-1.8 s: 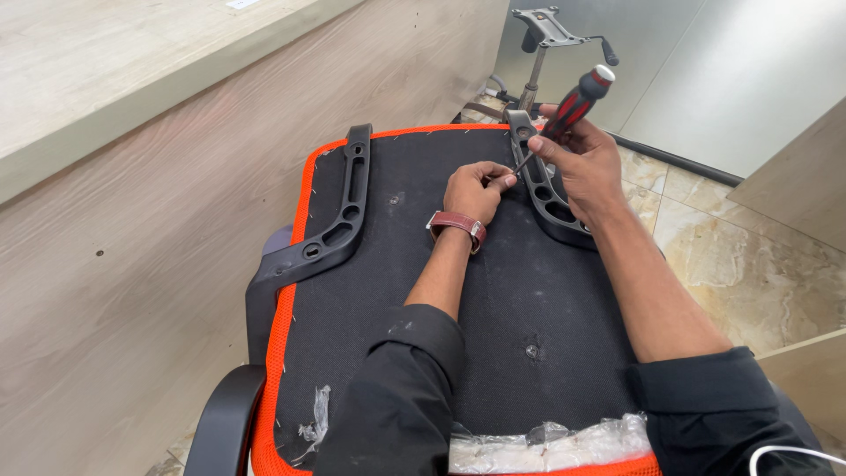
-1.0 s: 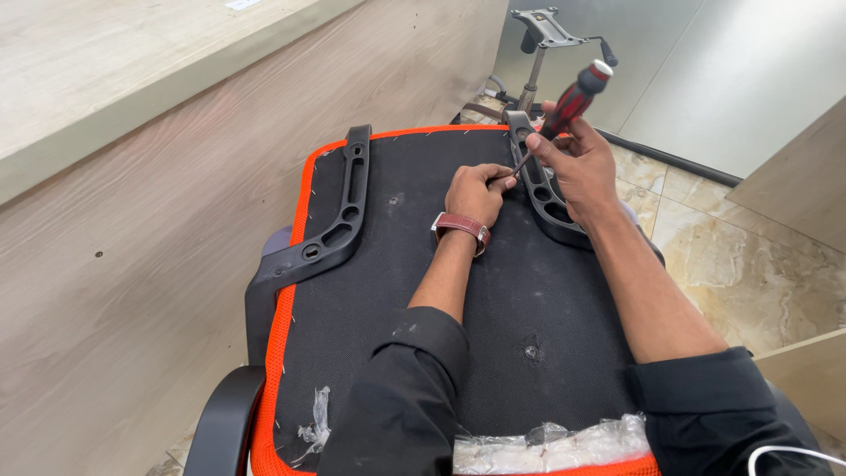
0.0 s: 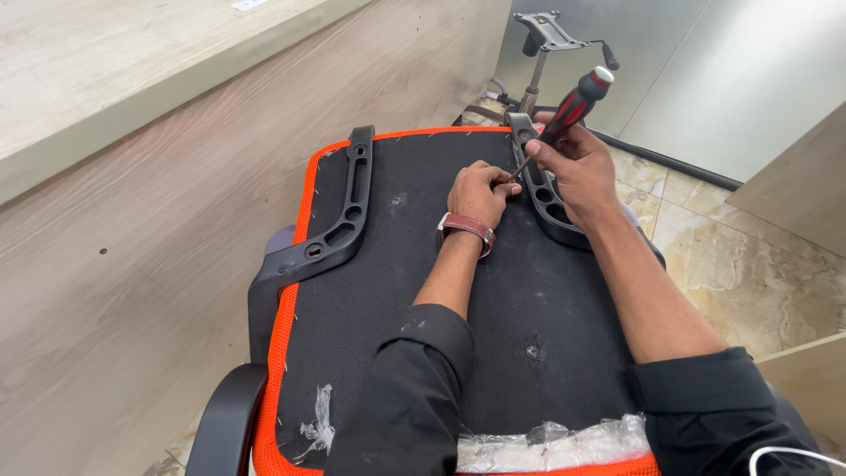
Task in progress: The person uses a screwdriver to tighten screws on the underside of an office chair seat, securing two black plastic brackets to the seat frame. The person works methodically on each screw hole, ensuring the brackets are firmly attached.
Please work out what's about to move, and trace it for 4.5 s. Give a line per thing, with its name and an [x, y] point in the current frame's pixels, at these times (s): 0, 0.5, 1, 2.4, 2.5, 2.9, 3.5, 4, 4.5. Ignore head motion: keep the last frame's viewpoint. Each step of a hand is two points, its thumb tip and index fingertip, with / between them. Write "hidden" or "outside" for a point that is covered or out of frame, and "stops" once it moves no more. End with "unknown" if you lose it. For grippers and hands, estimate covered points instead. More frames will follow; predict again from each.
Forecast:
red and black screwdriver: [564, 118] [574, 119] [563, 113] [553, 110] [552, 104] [564, 111] [555, 107] [563, 108] [550, 105]

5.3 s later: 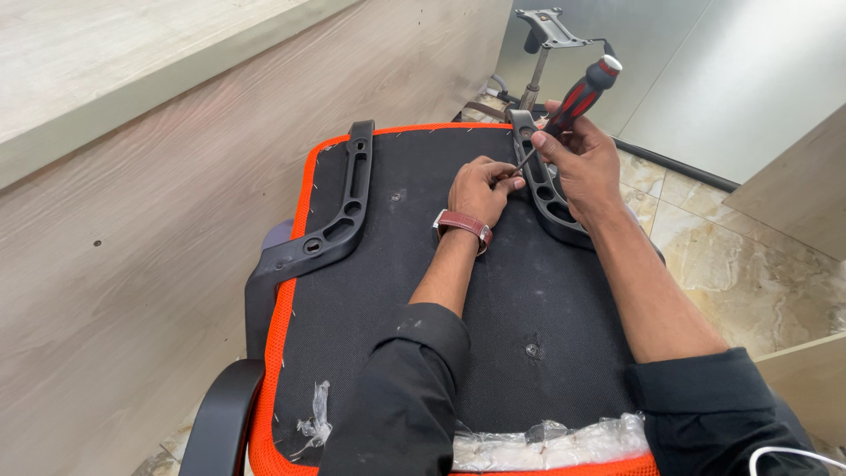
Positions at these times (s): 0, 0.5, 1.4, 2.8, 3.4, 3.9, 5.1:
right hand: [532, 137]/[542, 113] [528, 151]/[533, 110] [537, 147]/[541, 109] [534, 149]/[549, 96] [546, 148]/[556, 101] [539, 144]/[544, 102] [530, 144]/[544, 126]

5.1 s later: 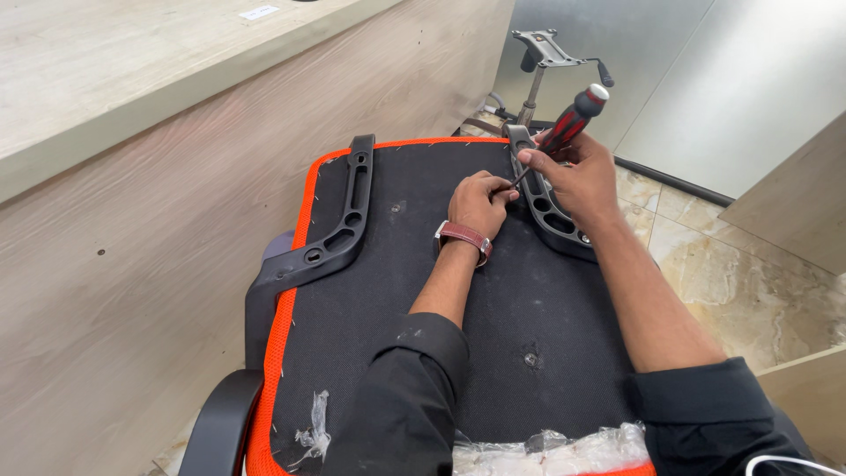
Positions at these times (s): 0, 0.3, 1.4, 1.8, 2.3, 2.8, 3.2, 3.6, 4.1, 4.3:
red and black screwdriver: [562, 134] [552, 131] [545, 138] [547, 138] [541, 134] [545, 132] [548, 132] [556, 140] [554, 134] [547, 139]
right hand: [526, 158]/[539, 141] [524, 162]/[533, 133] [511, 163]/[532, 138] [527, 170]/[525, 133] [516, 170]/[523, 134] [530, 166]/[530, 131] [522, 164]/[529, 133] [513, 165]/[528, 142] [518, 162]/[534, 140] [528, 167]/[527, 131]

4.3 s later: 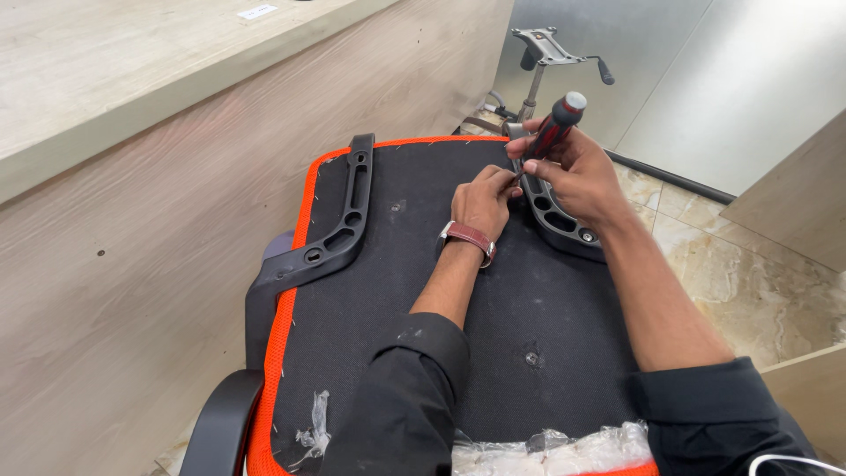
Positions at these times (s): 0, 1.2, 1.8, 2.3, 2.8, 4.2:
red and black screwdriver: [547, 136] [658, 145] [662, 150] [658, 149] [659, 149] [669, 147]
left hand: [513, 183]/[515, 177] [579, 196]/[602, 184] [593, 220]/[598, 209] [601, 227]/[593, 217] [601, 233]/[597, 216] [592, 246]/[594, 219]
right hand: [529, 165]/[527, 128] [635, 160]/[635, 145] [635, 169]/[639, 151] [632, 174]/[636, 152] [630, 175]/[639, 153] [642, 176]/[642, 138]

